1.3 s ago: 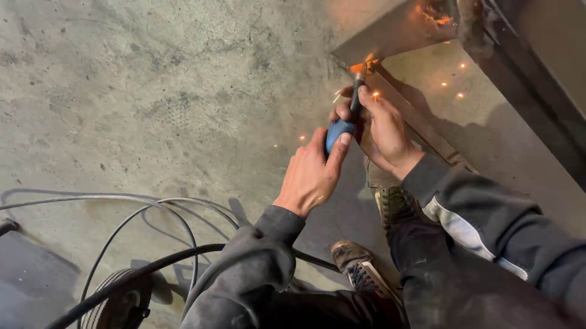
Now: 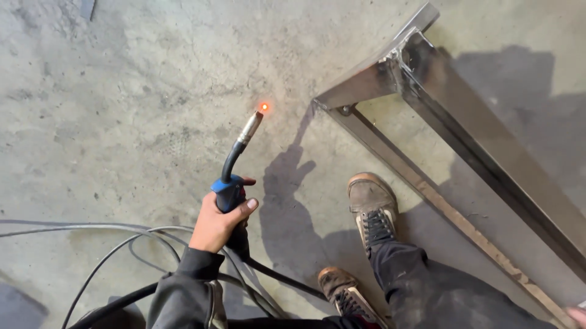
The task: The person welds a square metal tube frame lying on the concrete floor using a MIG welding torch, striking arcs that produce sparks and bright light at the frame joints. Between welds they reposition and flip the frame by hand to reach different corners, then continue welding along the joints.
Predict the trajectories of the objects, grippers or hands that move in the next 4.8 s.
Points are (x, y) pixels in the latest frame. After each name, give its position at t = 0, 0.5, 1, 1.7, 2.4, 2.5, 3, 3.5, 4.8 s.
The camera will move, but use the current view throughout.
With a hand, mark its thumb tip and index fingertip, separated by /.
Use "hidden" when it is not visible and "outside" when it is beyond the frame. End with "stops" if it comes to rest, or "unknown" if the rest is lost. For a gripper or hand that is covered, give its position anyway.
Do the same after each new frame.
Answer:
MIG welding torch with blue handle: (228, 181) (224, 178) (234, 171) (193, 293) outside outside (383, 321) outside (447, 267)
square metal tube frame: hidden hidden hidden (462, 223) (468, 197) stops
left hand: (255, 203)/(252, 185) (254, 200)/(250, 184) (258, 191)/(258, 180) (234, 292)/(228, 266) outside outside (384, 317)/(380, 304) outside (450, 279)/(431, 261)

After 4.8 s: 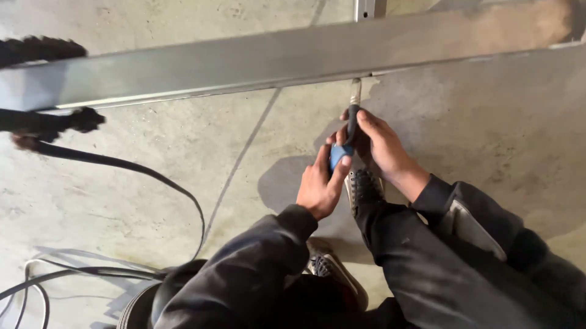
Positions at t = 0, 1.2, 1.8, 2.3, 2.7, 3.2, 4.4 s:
MIG welding torch with blue handle: (346, 143) (315, 104) stops
left hand: (346, 158)/(333, 147) (314, 111)/(307, 130) (316, 107)/(308, 128) (312, 110)/(307, 132) (316, 110)/(309, 131) (312, 106)/(307, 131) (311, 114)/(308, 135)
right hand: (362, 113)/(340, 118) (331, 79)/(310, 76) (331, 73)/(309, 73) (329, 77)/(307, 77) (330, 72)/(307, 78) (326, 71)/(303, 79) (325, 85)/(307, 86)

